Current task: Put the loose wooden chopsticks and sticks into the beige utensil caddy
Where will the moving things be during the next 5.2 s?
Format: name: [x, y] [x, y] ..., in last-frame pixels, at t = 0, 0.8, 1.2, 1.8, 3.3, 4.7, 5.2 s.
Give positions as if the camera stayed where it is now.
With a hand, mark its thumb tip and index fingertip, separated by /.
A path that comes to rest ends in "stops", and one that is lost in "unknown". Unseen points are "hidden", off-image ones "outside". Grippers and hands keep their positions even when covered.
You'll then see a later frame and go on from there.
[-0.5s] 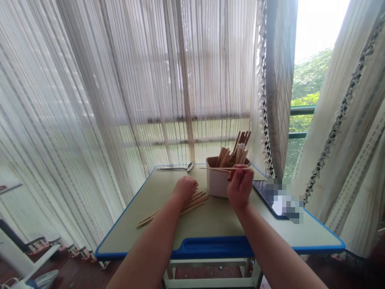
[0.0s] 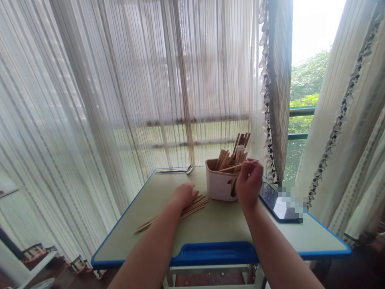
wooden chopstick: [233, 167] [223, 165] [216, 161] hidden hidden hidden hidden
wooden chopstick: hidden hidden hidden [173, 199] [189, 188] [212, 175] [224, 169]
left hand: [198, 191]/[195, 187] [199, 191]/[196, 192] [198, 192]/[196, 194] [193, 191]/[193, 193] [193, 180]/[194, 183] [195, 185]/[195, 192] [195, 188]/[197, 189]
right hand: [246, 165]/[248, 161] [221, 169]/[226, 155] [216, 173]/[218, 162] [223, 173]/[221, 175] [226, 172]/[224, 175] [234, 169]/[231, 166] [247, 167]/[252, 160]

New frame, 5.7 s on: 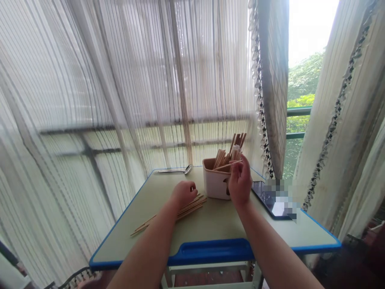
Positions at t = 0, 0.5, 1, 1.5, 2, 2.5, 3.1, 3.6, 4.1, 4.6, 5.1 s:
wooden chopstick: [226, 166] [224, 165] [217, 163] [220, 165] [222, 166] hidden hidden hidden hidden hidden hidden
wooden chopstick: hidden hidden hidden hidden hidden [160, 210] [165, 205] [168, 202] [171, 198] [177, 188] [185, 178]
left hand: [194, 190]/[195, 192] [194, 192]/[195, 193] [195, 192]/[195, 193] [195, 191]/[195, 194] [195, 192]/[195, 194] [195, 196]/[194, 196] [186, 194]/[184, 193] [184, 192]/[181, 191] [185, 189]/[185, 189] [186, 182]/[191, 177] [190, 177]/[194, 174]
right hand: [236, 165]/[240, 155] [228, 167]/[237, 153] [217, 170]/[219, 158] [221, 170]/[224, 157] [225, 168]/[226, 161] [222, 169]/[229, 155] [224, 171]/[229, 158] [225, 170]/[229, 160] [226, 171]/[229, 164] [227, 172]/[228, 166] [223, 174]/[223, 169]

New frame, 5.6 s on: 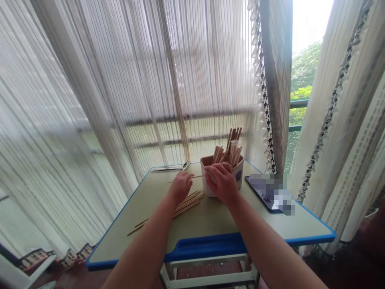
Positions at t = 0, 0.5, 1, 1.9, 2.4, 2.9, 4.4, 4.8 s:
wooden chopstick: [188, 178] [197, 175] [234, 156] [223, 162] [222, 161] [222, 161] hidden hidden
wooden chopstick: hidden hidden hidden hidden [173, 198] [176, 191] [207, 169] [219, 167]
left hand: [190, 178]/[195, 176] [190, 178]/[193, 182] [187, 179]/[189, 166] [189, 180]/[192, 174] [188, 190]/[187, 190] [186, 182]/[187, 185] [196, 177]/[194, 180] [197, 179]/[194, 171]
right hand: [207, 175]/[205, 168] [205, 175]/[203, 172] [262, 167]/[256, 167] [228, 161]/[226, 157] [229, 161]/[231, 152] [230, 163]/[231, 158] [224, 165]/[222, 162] [241, 165]/[242, 162]

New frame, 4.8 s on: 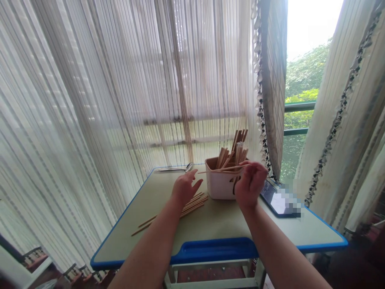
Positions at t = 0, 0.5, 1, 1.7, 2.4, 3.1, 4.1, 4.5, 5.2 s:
wooden chopstick: [224, 169] [239, 162] [224, 164] hidden hidden hidden hidden hidden hidden
wooden chopstick: hidden hidden hidden hidden [164, 206] [177, 190] [186, 183] [198, 179] [209, 176]
left hand: [201, 180]/[198, 172] [199, 182]/[198, 178] [198, 183]/[197, 182] [195, 196]/[193, 196] [195, 188]/[196, 188] [194, 180]/[199, 176] [193, 178]/[198, 176] [201, 181]/[204, 176] [199, 181]/[200, 184]
right hand: [247, 168]/[248, 164] [265, 168]/[265, 167] [230, 165]/[229, 158] [235, 167]/[244, 155] [235, 167]/[239, 159] [229, 174]/[230, 170] [218, 177]/[216, 173] [214, 178]/[212, 172] [225, 172]/[224, 171]

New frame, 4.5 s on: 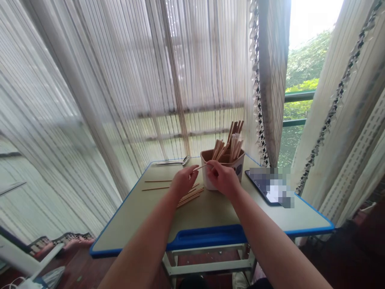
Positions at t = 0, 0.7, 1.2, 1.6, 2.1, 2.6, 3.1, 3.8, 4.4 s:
wooden chopstick: [194, 171] [204, 168] [209, 163] [217, 162] [234, 155] [222, 157] [220, 157] hidden hidden
wooden chopstick: [166, 181] [166, 181] [166, 181] [166, 181] [166, 181] [166, 181] [168, 180] [172, 186] [186, 172]
left hand: [197, 173]/[200, 168] [195, 173]/[196, 176] [197, 172]/[196, 179] [201, 177]/[198, 171] [198, 174]/[191, 167] [197, 177]/[189, 170] [185, 181]/[181, 183] [182, 180]/[183, 182] [189, 170]/[190, 171]
right hand: [209, 169]/[207, 164] [220, 164]/[219, 163] [219, 162]/[217, 160] [229, 160]/[228, 159] [244, 160]/[242, 157] [226, 157]/[224, 156] [220, 158]/[219, 156] [224, 159]/[228, 158] [219, 167]/[221, 166]

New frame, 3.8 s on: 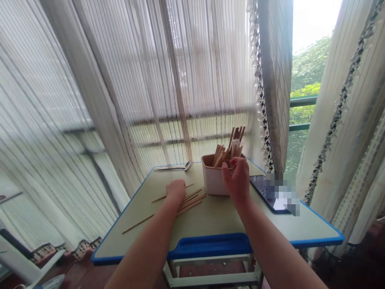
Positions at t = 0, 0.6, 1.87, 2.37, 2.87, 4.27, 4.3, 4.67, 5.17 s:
wooden chopstick: [173, 193] [185, 178] [233, 157] [227, 164] [219, 161] hidden hidden hidden hidden
left hand: [183, 186]/[184, 188] [190, 176]/[191, 177] [193, 175]/[195, 170] [192, 176]/[195, 169] [193, 177]/[196, 172] [196, 204]/[184, 189] [197, 207]/[185, 190] [204, 201]/[188, 188] [202, 193]/[190, 184]
right hand: [225, 164]/[229, 164] [220, 173]/[222, 172] [256, 168]/[255, 162] [245, 164]/[244, 160] [227, 163]/[227, 154] unknown

